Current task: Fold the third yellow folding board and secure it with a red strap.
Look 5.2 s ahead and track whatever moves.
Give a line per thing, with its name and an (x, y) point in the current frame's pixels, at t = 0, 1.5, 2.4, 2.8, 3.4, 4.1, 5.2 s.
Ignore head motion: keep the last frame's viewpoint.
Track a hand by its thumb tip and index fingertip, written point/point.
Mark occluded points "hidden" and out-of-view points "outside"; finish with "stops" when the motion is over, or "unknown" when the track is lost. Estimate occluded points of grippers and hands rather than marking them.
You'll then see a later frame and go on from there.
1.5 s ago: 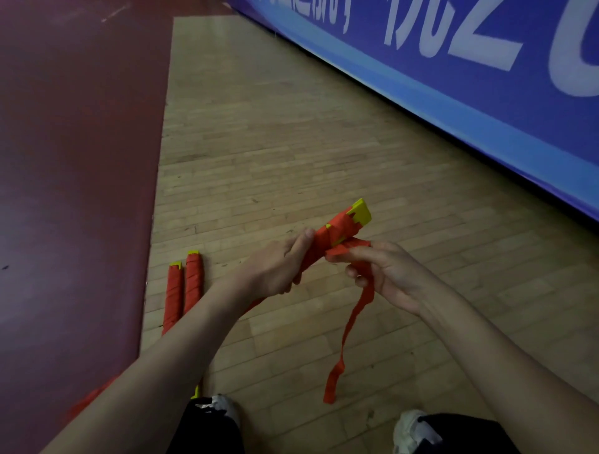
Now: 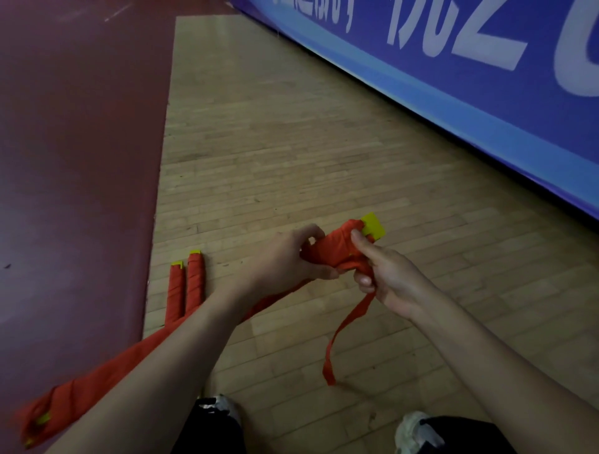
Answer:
yellow folding board wrapped in red strap: (201, 318) (262, 313) (346, 304) (345, 269) (376, 274) (380, 279) (384, 263)
left hand: (339, 272)/(326, 242) (345, 268)/(342, 227) (339, 226)/(338, 228) (279, 209)/(282, 213) (305, 209)/(293, 218) (333, 236)/(328, 230) (328, 229)/(337, 226)
right hand: (348, 230)/(340, 252) (363, 223)/(355, 241) (345, 228)/(338, 238) (324, 277)/(333, 249) (344, 244)/(339, 253) (352, 253)/(357, 289) (363, 277)/(367, 270)

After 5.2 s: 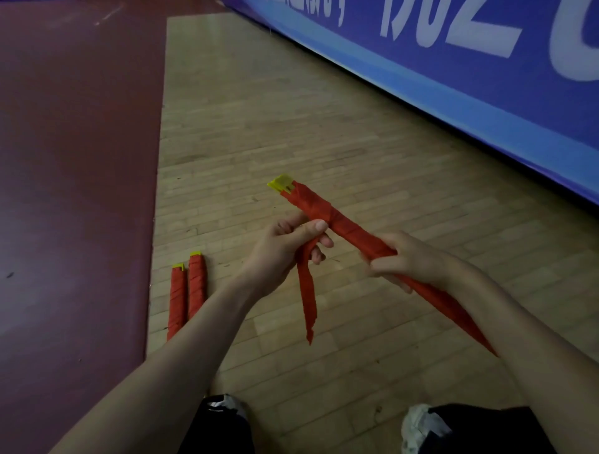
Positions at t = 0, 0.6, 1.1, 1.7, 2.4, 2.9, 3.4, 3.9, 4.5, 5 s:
yellow folding board wrapped in red strap: (382, 257) (381, 277) (377, 246) (392, 272) (364, 241) (365, 240) (378, 262) (368, 252) (362, 238) (380, 266)
left hand: (324, 226)/(334, 222) (319, 213)/(316, 224) (313, 209)/(322, 211) (334, 220)/(339, 231) (307, 204)/(315, 208) (317, 213)/(321, 216) (325, 215)/(327, 220) (311, 209)/(314, 215) (328, 221)/(333, 220) (335, 220)/(333, 230)
right hand: (361, 272)/(366, 266) (340, 283)/(343, 270) (356, 252)/(352, 208) (361, 266)/(350, 282) (359, 261)/(352, 230) (365, 264)/(354, 261) (354, 271)/(337, 275) (350, 264)/(343, 209) (365, 258)/(347, 224) (362, 261)/(337, 258)

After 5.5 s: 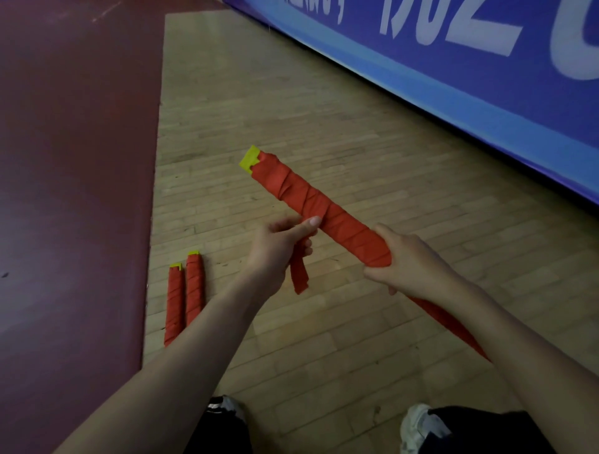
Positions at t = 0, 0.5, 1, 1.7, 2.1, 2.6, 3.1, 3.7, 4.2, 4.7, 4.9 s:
yellow folding board wrapped in red strap: (370, 251) (373, 252) (369, 258) (372, 247) (371, 248) (362, 254) (362, 239) (364, 246) (367, 253) (378, 255) (368, 260)
left hand: (320, 220)/(319, 223) (324, 218)/(324, 212) (326, 215)/(319, 224) (320, 214)/(325, 212) (327, 216)/(327, 221) (323, 208)/(319, 226) (321, 211)/(327, 218) (324, 212)/(323, 214) (323, 215)/(320, 218) (329, 209)/(333, 217) (320, 212)/(323, 222)
right hand: (366, 270)/(363, 240) (359, 272)/(360, 263) (344, 277)/(338, 277) (359, 262)/(362, 251) (360, 269)/(365, 263) (334, 269)/(334, 265) (351, 255)/(354, 223) (350, 248)/(345, 236) (345, 237)/(334, 247) (360, 212)/(338, 248) (334, 255)/(336, 243)

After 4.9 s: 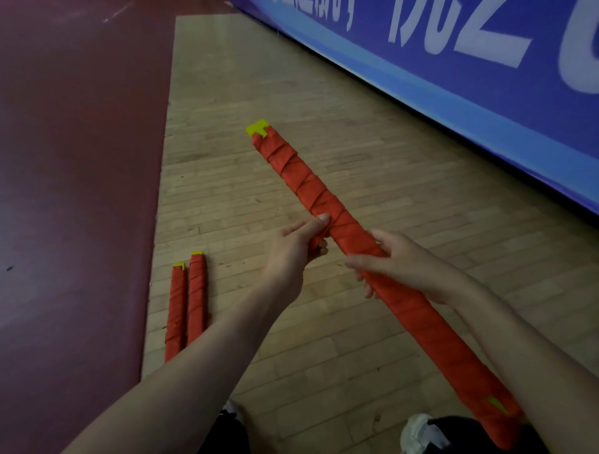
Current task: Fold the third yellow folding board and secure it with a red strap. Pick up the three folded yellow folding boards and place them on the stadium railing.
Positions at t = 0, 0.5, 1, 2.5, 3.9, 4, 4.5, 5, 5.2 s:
yellow folding board wrapped in red strap: (376, 267) (364, 244) (365, 260) (225, 318) (216, 324) (216, 324) (218, 320) (250, 290) (278, 267)
yellow folding board wrapped in red strap: (175, 324) (175, 324) (175, 324) (175, 324) (180, 318) (183, 318) (192, 318) (231, 288) (262, 262)
yellow folding board wrapped in red strap: (197, 313) (197, 313) (197, 313) (197, 313) (195, 317) (196, 318) (206, 320) (242, 288) (271, 264)
left hand: (330, 217)/(332, 227) (317, 218)/(323, 213) (317, 230)/(319, 228) (215, 304)/(215, 301) (197, 325)/(191, 324) (203, 325)/(193, 323) (207, 316)/(210, 321) (240, 286)/(247, 289) (268, 260)/(276, 265)
right hand: (343, 260)/(344, 249) (351, 259)/(350, 216) (346, 272)/(344, 228) (229, 320)/(228, 311) (218, 327)/(223, 325) (218, 327)/(222, 325) (215, 325)/(212, 325) (242, 297)/(243, 289) (266, 272)/(269, 262)

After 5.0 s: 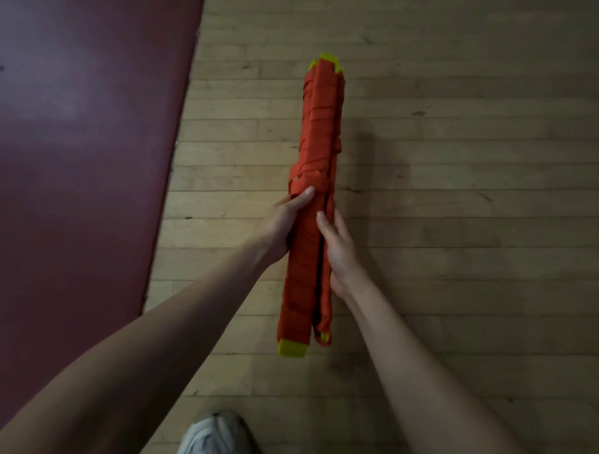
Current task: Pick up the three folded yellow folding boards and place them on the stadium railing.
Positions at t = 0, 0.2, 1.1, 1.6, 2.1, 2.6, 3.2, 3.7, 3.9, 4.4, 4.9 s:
yellow folding board wrapped in red strap: (330, 206) (394, 179) hidden hidden hidden hidden hidden hidden hidden hidden hidden
yellow folding board wrapped in red strap: (308, 206) (393, 165) hidden hidden hidden hidden hidden hidden hidden hidden hidden
yellow folding board wrapped in red strap: (321, 201) (398, 168) hidden hidden hidden hidden hidden hidden hidden hidden hidden
left hand: (315, 194)/(325, 201) (381, 159)/(389, 172) unknown
right hand: (314, 214)/(317, 199) (372, 182)/(379, 163) unknown

